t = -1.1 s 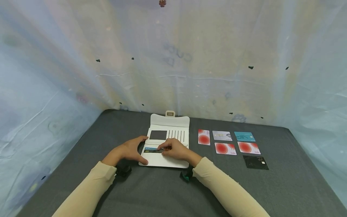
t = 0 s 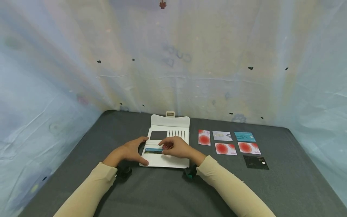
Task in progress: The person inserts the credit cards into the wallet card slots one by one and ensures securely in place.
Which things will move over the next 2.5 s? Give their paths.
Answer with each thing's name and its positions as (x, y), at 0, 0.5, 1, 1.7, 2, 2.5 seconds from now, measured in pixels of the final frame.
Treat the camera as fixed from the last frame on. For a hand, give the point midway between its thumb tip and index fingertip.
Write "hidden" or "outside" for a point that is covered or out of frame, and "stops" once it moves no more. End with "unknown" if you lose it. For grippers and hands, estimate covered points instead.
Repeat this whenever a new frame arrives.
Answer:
right hand: (158, 150) (161, 148) (171, 143) (189, 136) (193, 135) unknown

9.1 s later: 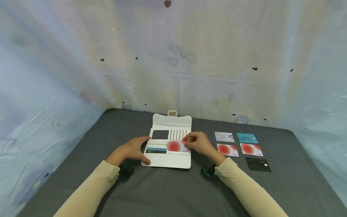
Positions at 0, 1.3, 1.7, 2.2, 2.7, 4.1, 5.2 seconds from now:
right hand: (182, 144) (183, 146) (183, 146) (183, 147) (184, 149) (183, 151) (180, 152)

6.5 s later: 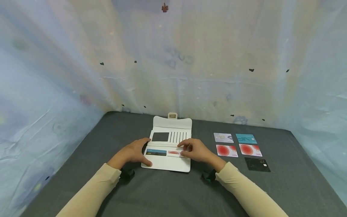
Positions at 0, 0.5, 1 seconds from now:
right hand: (177, 151) (187, 148) (200, 148)

